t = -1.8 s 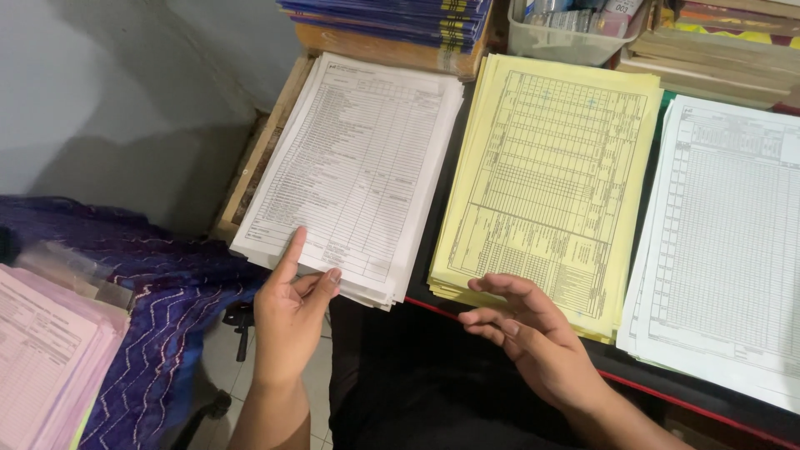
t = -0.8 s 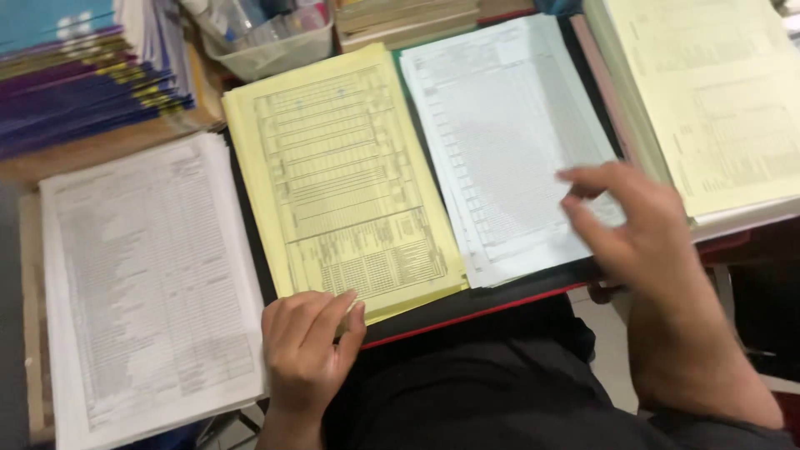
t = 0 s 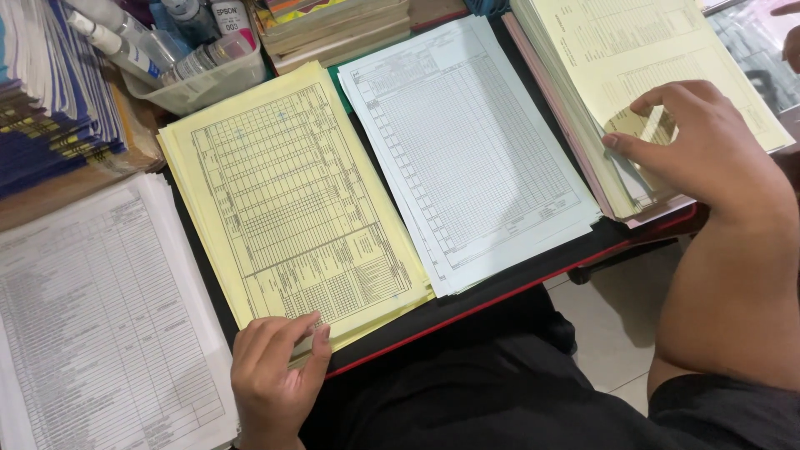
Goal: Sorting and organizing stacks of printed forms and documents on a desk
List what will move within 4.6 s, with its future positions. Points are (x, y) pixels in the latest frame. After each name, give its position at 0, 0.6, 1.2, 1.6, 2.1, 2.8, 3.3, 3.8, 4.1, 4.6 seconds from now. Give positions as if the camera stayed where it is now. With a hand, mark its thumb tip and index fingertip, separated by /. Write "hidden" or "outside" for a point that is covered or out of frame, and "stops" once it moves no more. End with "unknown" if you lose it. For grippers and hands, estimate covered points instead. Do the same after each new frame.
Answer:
yellow sheet with two printed tables: (656, 50) (663, 56) (660, 59) (662, 63) (539, 71) (304, 202) (245, 264) (270, 218) (274, 222) (273, 226)
left hand: (324, 327)/(317, 320) (329, 341)/(321, 319) (325, 358)/(323, 321) (323, 350)/(323, 321) (318, 329)/(311, 328) (261, 341)/(261, 337) (349, 349)/(349, 337) (299, 331)/(295, 319) (299, 334)/(305, 314) (299, 338)/(304, 313)
right hand: (612, 138)/(635, 116) (609, 163)/(634, 119) (621, 160)/(635, 117) (640, 150)/(641, 164) (575, 181)/(569, 172) (452, 199)/(460, 197) (374, 309)/(348, 296) (377, 256)/(359, 223) (376, 271)/(359, 253) (376, 337)/(353, 309)

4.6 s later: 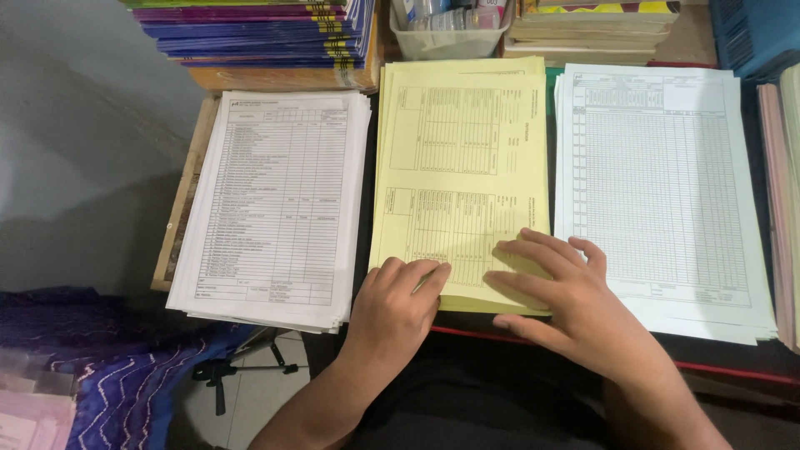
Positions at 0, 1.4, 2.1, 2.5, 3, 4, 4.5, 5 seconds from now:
pale blue grid form sheet: outside outside outside outside outside (713, 220) (596, 224) (560, 250)
left hand: (426, 283)/(445, 265) (458, 296)/(449, 265) (456, 296)/(447, 266) (457, 295)/(447, 268) (456, 297)/(446, 267) (450, 295)/(441, 270) (448, 299)/(439, 266) (456, 357)/(475, 317)
right hand: (499, 318)/(487, 285) outside outside outside outside outside (706, 229)/(730, 214) (640, 252)/(688, 188)

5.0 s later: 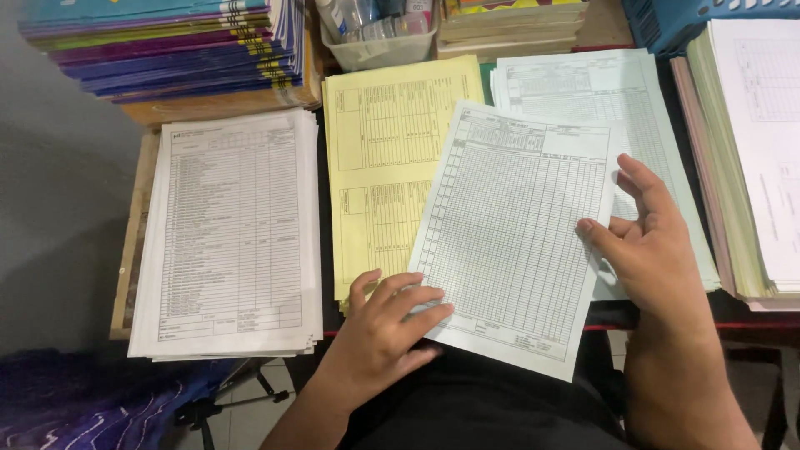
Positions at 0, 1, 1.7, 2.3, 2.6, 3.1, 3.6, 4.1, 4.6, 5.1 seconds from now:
pale blue grid form sheet: (512, 235) (583, 170) (592, 175) (593, 172) (592, 173) (593, 171) (601, 176) stops
white sheet with two printed tables: (772, 144) (772, 144) (772, 144) (772, 144) (772, 144) (772, 144) (772, 144) (772, 144) outside outside
left hand: (434, 354)/(445, 312) (430, 302)/(424, 282) (433, 298)/(426, 278) stops
right hand: (587, 225)/(620, 160) (641, 208)/(655, 160) (676, 193)/(675, 154) (677, 203)/(685, 163) (587, 209)/(609, 164) (516, 230)/(538, 172) (518, 227)/(547, 168) (732, 189)/(749, 161) (754, 195)/(790, 171) outside/(798, 196)

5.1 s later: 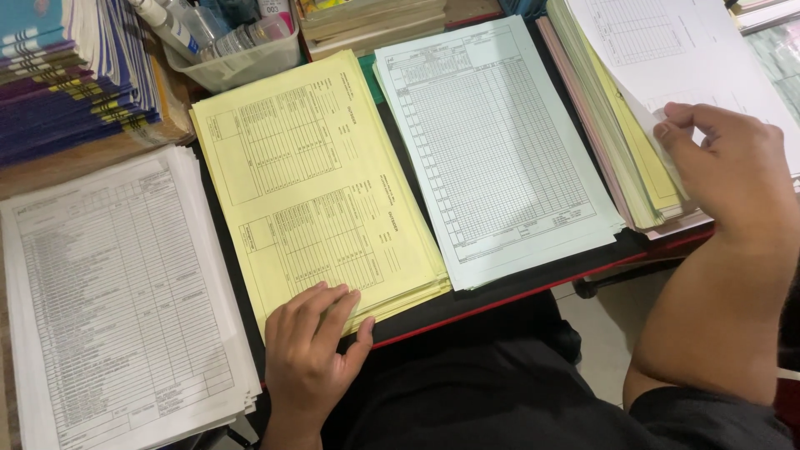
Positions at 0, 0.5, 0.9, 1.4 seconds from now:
white sheet with two printed tables: (688, 69) (684, 69) (682, 77) (611, 95)
right hand: (667, 127)/(663, 128) (667, 157)/(662, 138) (703, 170)/(707, 158) (615, 194)/(617, 192)

